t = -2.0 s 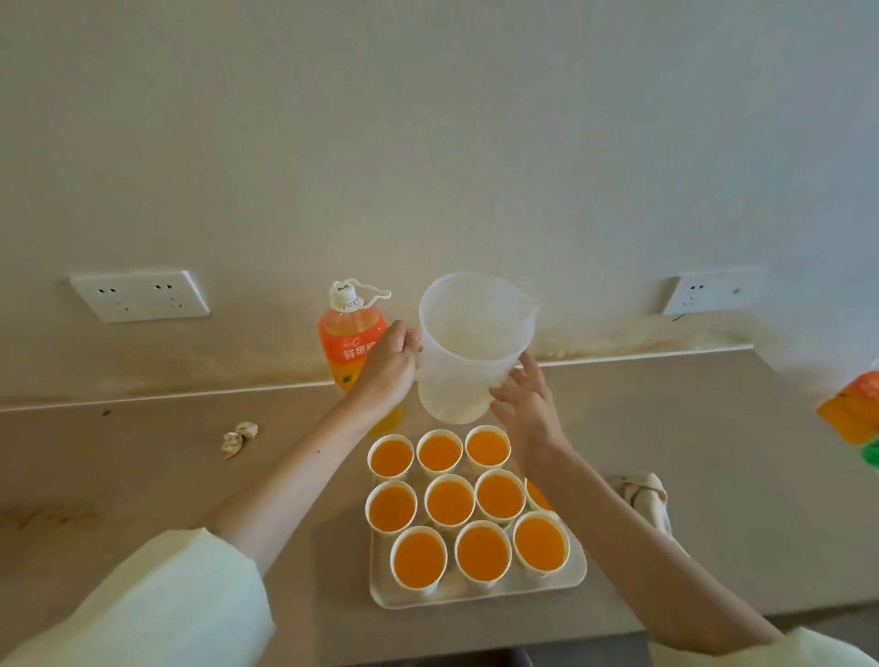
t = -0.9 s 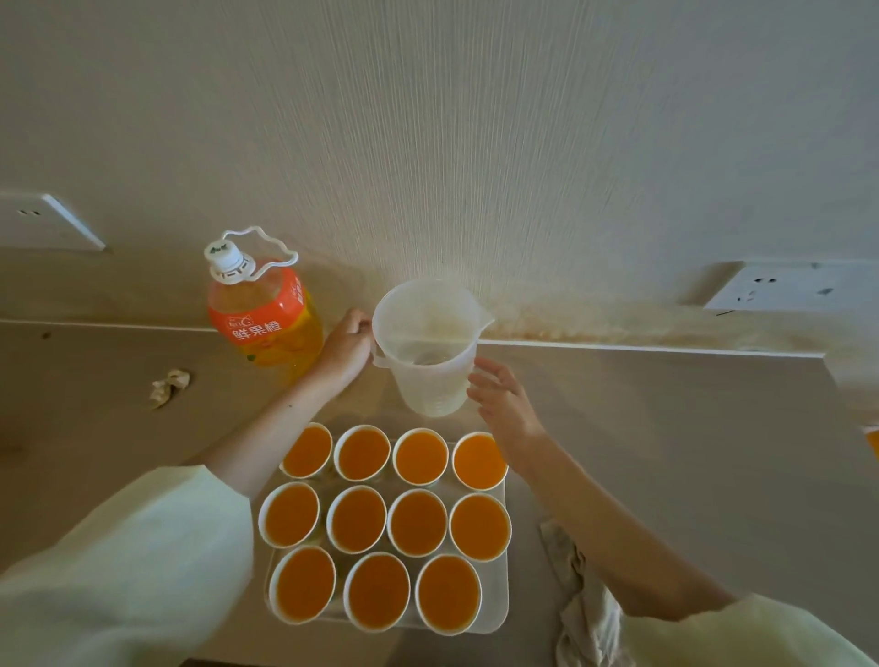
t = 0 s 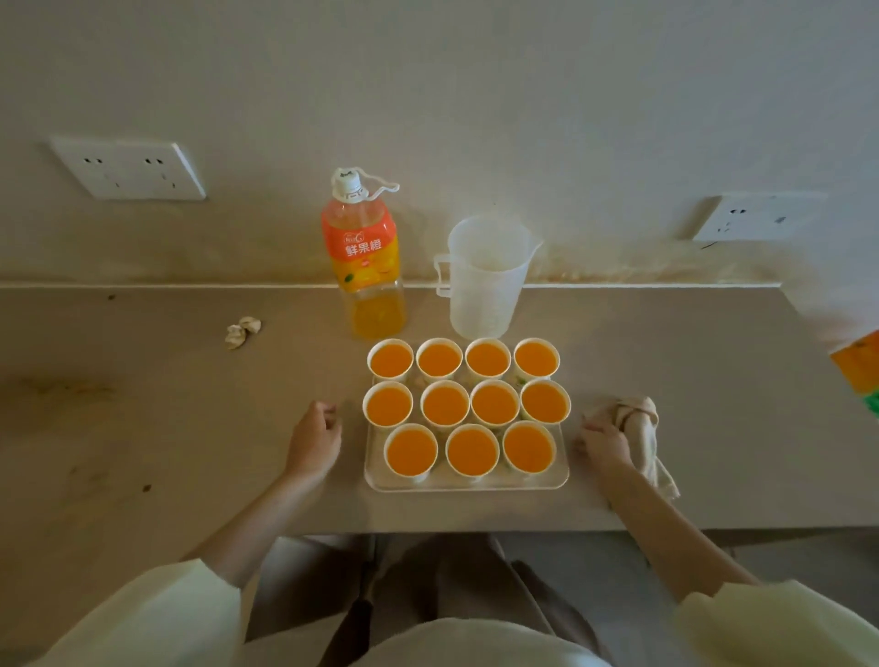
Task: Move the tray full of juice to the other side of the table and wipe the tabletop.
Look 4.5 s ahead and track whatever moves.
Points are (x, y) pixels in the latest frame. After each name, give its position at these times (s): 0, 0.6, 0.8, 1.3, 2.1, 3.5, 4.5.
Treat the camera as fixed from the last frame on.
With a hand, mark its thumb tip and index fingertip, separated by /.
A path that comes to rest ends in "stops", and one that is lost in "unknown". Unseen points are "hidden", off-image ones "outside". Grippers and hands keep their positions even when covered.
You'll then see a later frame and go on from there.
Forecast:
tray of juice-filled paper cups: (468, 417) (468, 417) (468, 418) (468, 416) (470, 416) (518, 396) (736, 391)
left hand: (336, 416)/(333, 412) (367, 435)/(371, 444) (366, 433)/(370, 443) (366, 435)/(369, 445) (395, 436)/(380, 445) (412, 416)/(410, 420) (622, 400)/(622, 412)
right hand: (583, 432)/(576, 432) (554, 432)/(555, 433) (557, 433)/(556, 436) (561, 430)/(559, 444) (565, 434)/(565, 435) (634, 416)/(620, 430) outside/(856, 434)

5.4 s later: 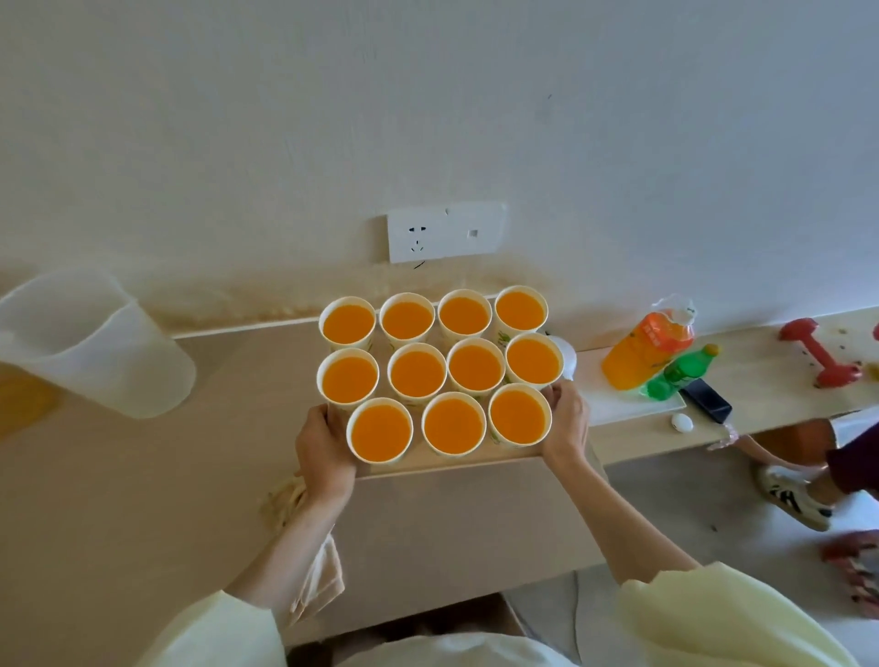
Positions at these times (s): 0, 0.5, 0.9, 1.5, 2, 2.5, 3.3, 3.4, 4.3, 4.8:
tray of juice-filled paper cups: (444, 381) (464, 353) (466, 344) stops
beige wiping cloth: (305, 553) (305, 553) (305, 553) (305, 553) (305, 553) (305, 553) (305, 553) (305, 553) (261, 560) (250, 548)
left hand: (347, 418)/(341, 425) (378, 392)/(376, 396) (391, 377)/(385, 382) (388, 372)/(381, 385) (385, 386)/(380, 385) (385, 387)/(378, 388) (366, 381)/(367, 388) (361, 380)/(362, 388) (282, 531)/(285, 502) (247, 569)/(272, 531)
right hand: (555, 380)/(539, 400) (561, 346)/(546, 364) (553, 338)/(543, 352) (542, 349)/(539, 354) (530, 355)/(540, 352) (537, 349)/(543, 357) (540, 349)/(542, 358) (540, 350)/(541, 360) (439, 514)/(435, 476) (338, 510)/(345, 487)

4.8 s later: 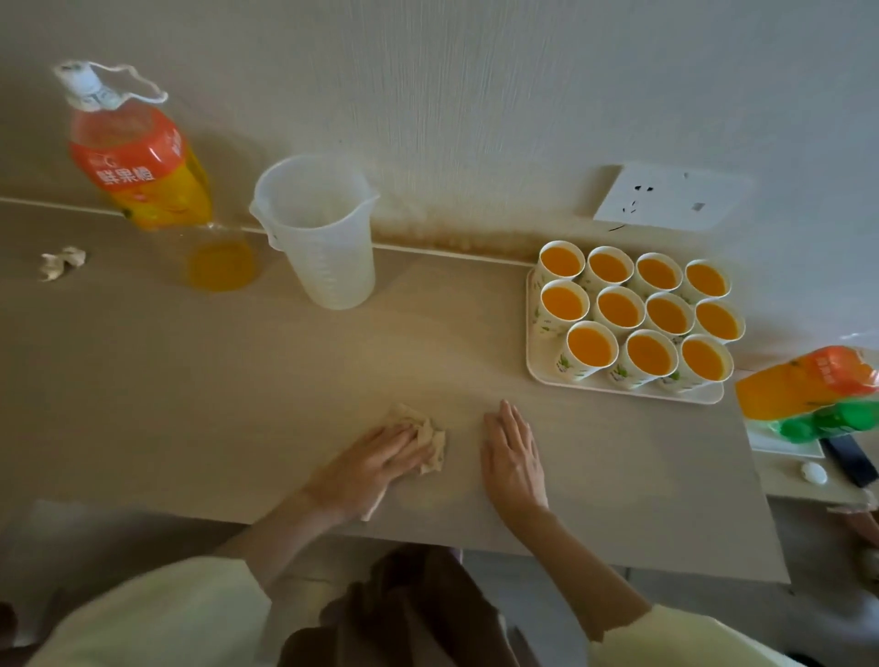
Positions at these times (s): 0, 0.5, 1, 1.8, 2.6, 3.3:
beige wiping cloth: (408, 450) (428, 430) (441, 288) (345, 393) (134, 396) (446, 388)
left hand: (400, 467)/(429, 441) (396, 466)/(434, 420) (444, 307)/(453, 267) (336, 416)/(376, 382) (144, 424)/(159, 380) (457, 433)/(469, 384)
right hand: (490, 443)/(492, 425) (495, 412)/(481, 385) (495, 410)/(486, 379) (417, 436)/(432, 405) (363, 462)/(388, 441) (519, 472)/(529, 441)

